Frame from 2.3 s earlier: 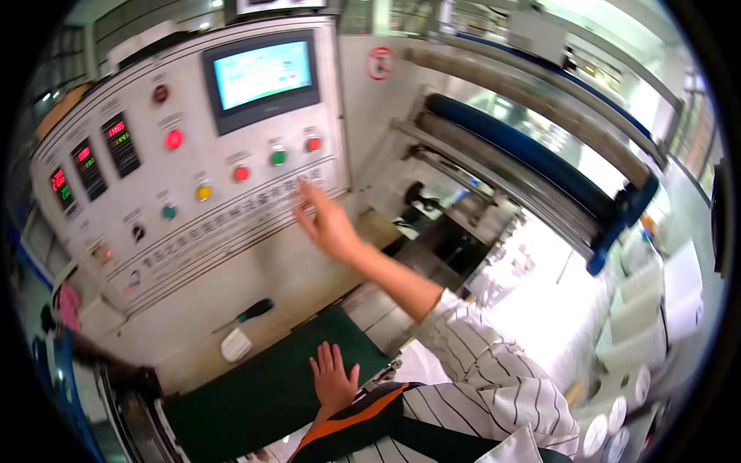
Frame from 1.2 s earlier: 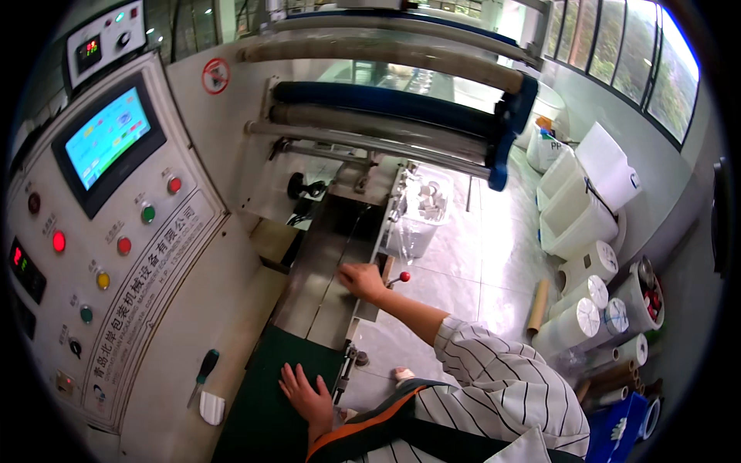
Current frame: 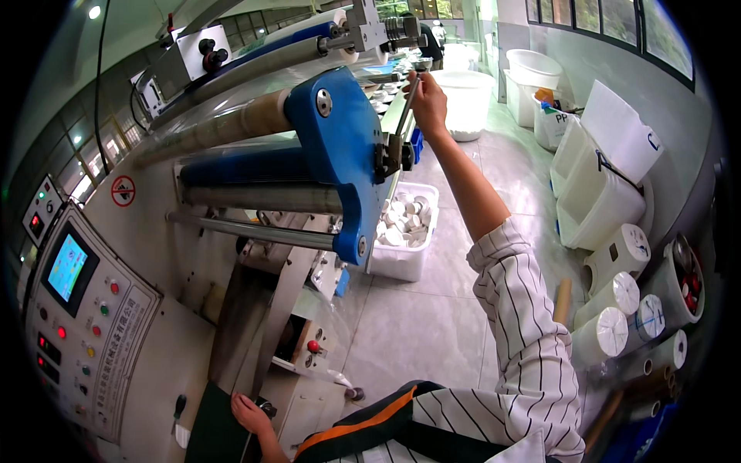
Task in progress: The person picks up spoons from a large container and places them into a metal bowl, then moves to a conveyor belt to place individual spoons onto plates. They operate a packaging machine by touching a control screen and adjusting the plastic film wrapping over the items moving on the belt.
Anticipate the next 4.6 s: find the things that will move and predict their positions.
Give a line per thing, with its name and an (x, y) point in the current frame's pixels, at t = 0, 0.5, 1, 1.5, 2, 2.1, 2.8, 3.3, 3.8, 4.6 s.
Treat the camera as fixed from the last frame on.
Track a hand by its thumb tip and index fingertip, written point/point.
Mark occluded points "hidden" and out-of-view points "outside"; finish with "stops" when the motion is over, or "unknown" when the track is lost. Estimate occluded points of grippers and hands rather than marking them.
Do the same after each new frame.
metal lever handle: (408, 106) (409, 106) (391, 111) (377, 170) (377, 170) (377, 170) (377, 170) (377, 170) (377, 170) (364, 151)
left hand: (242, 396)/(238, 395) (242, 398)/(240, 397) (241, 399)/(239, 398) (242, 396)/(237, 394) (242, 392)/(239, 390) (244, 390)/(241, 389) (238, 414)/(226, 409) (234, 420)/(224, 414) (251, 381)/(242, 375) (341, 232)/(335, 242)
right hand: (415, 75)/(413, 83) (439, 70)/(418, 72) (387, 61)/(387, 78) (368, 275)/(368, 251) (374, 427)/(369, 423) (374, 428)/(369, 423) (309, 452)/(301, 445) (382, 350)/(380, 336) (452, 188)/(452, 161) (328, 136)/(327, 132)

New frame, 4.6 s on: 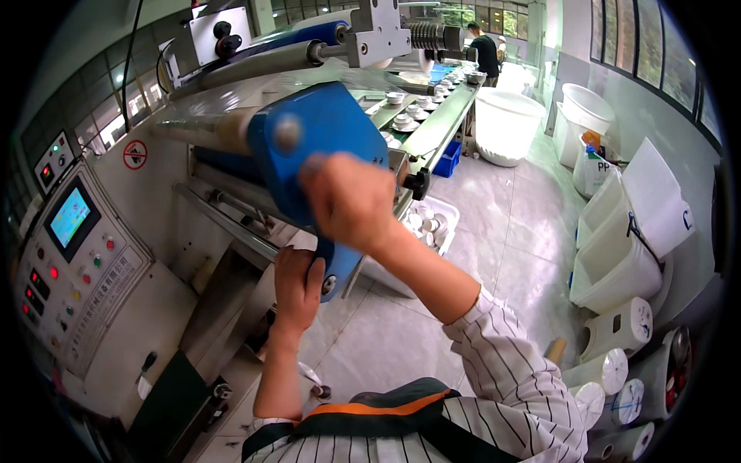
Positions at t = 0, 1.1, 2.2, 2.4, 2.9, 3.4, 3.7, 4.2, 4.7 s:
metal lever handle: (351, 191) (416, 156) (416, 156) (416, 156) (416, 156) (413, 136) (363, 221) (354, 223) (354, 223)
left hand: (320, 262)/(315, 268) (344, 255)/(332, 255) (351, 253)/(341, 255) (349, 258)/(340, 257) (329, 268)/(328, 253) (324, 268)/(323, 249) (322, 261)/(322, 254) (309, 273)/(306, 255) (258, 295)/(264, 274)
right hand: (313, 166)/(310, 162) (447, 45)/(440, 17) (438, 31)/(435, 9) (434, 35)/(434, 13) (477, 89)/(473, 81) (415, 102)/(414, 119) (351, 236)/(359, 215) (380, 280)/(389, 249) (390, 357)/(384, 352)

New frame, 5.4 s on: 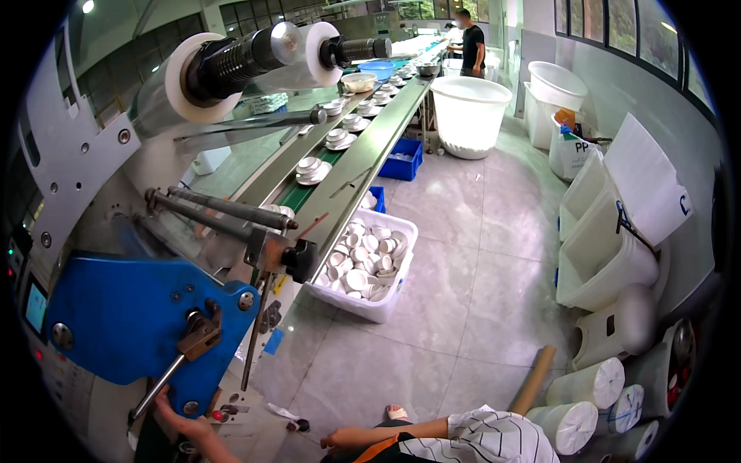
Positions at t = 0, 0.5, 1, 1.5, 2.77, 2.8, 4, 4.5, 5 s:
clear plastic wrapping film: hidden hidden hidden hidden hidden hidden (208, 354) (231, 325) (240, 315)
left hand: (162, 407)/(162, 383) (249, 453)/(240, 438) outside outside stops
right hand: (331, 453)/(324, 448) outside (230, 444)/(225, 436) (202, 338)/(205, 318) (278, 302)/(282, 299) (278, 304)/(282, 300) (213, 368)/(209, 361) (232, 326)/(227, 317) (240, 322)/(242, 319)

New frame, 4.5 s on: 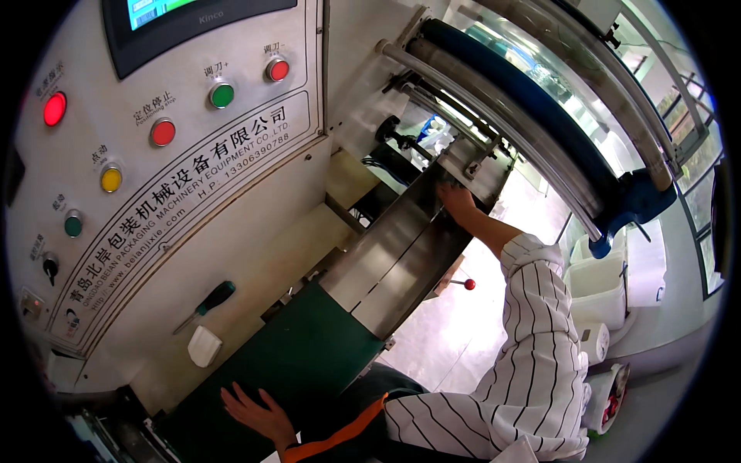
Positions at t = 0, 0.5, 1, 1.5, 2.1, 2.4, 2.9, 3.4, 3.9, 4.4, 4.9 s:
clear plastic wrapping film: (443, 197) (440, 190) (443, 187) (436, 188) (427, 188) (436, 200) (434, 205) (436, 196) (440, 196) (425, 208) (413, 226)
left hand: (255, 393)/(232, 385) (256, 391)/(233, 385) (180, 323)/(164, 311) (100, 198)/(92, 204) (62, 240)/(64, 235) (198, 364)/(200, 354) (283, 416)/(285, 413) (273, 432)/(273, 427) (283, 444)/(285, 440) (293, 442)/(294, 438) (293, 443)/(294, 438)
right hand: (445, 198)/(441, 187) (438, 197)/(438, 195) (441, 189)/(442, 188) (444, 190)/(440, 182) (426, 188)/(424, 187) (437, 199)/(435, 197) (440, 204)/(436, 202) (438, 195)/(431, 184) (437, 196)/(439, 194) (427, 210)/(427, 205) (398, 247)/(397, 242)

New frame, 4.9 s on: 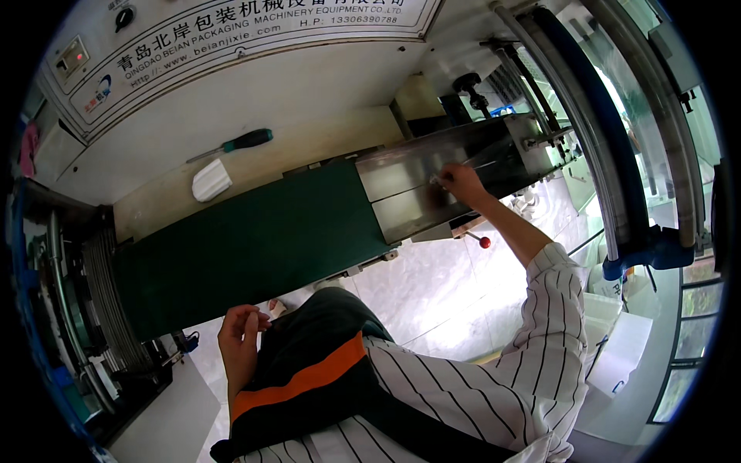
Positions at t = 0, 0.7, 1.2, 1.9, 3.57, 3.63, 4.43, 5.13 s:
clear plastic wrapping film: (463, 170) (421, 193) (364, 208) (311, 227) (138, 314) (130, 318) (124, 323) (114, 322)
left hand: (253, 314)/(256, 311) (251, 316)/(255, 310) (305, 316)/(303, 309) (283, 260)/(267, 229) (177, 389)/(162, 381) (173, 387)/(159, 380) (175, 368)/(162, 364) unknown
right hand: (441, 181)/(443, 177) (366, 208)/(368, 204) (292, 234)/(293, 226) (191, 280)/(201, 268) (161, 302)/(143, 286) (166, 312)/(145, 294) (157, 361)/(162, 350) (122, 344)/(121, 338)

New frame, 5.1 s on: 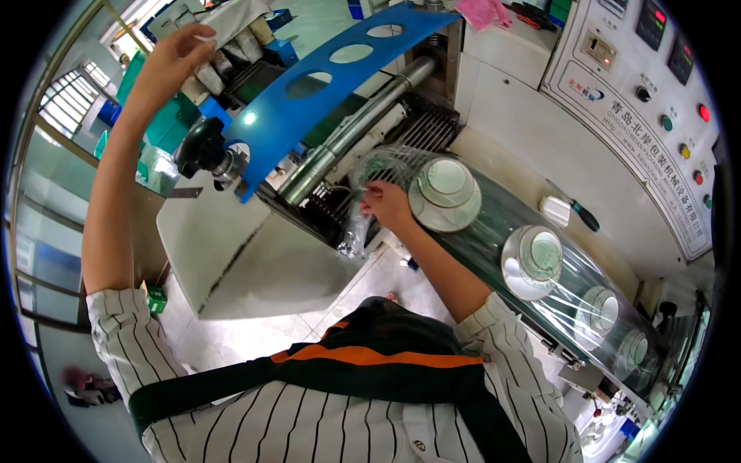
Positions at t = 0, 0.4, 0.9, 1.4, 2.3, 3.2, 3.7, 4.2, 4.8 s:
clear plastic wrapping film: (380, 176) (395, 173) (403, 180) (377, 172) hidden hidden hidden (394, 170) (378, 164)
left hand: (209, 45)/(213, 36) (267, 128)/(267, 131) (301, 135)/(302, 138) (287, 108)/(289, 113) unknown
right hand: (364, 193)/(363, 188) (353, 159)/(331, 167) (370, 174)/(352, 180) (504, 181)/(506, 171) (701, 201)/(703, 203) (701, 200)/(702, 205) unknown

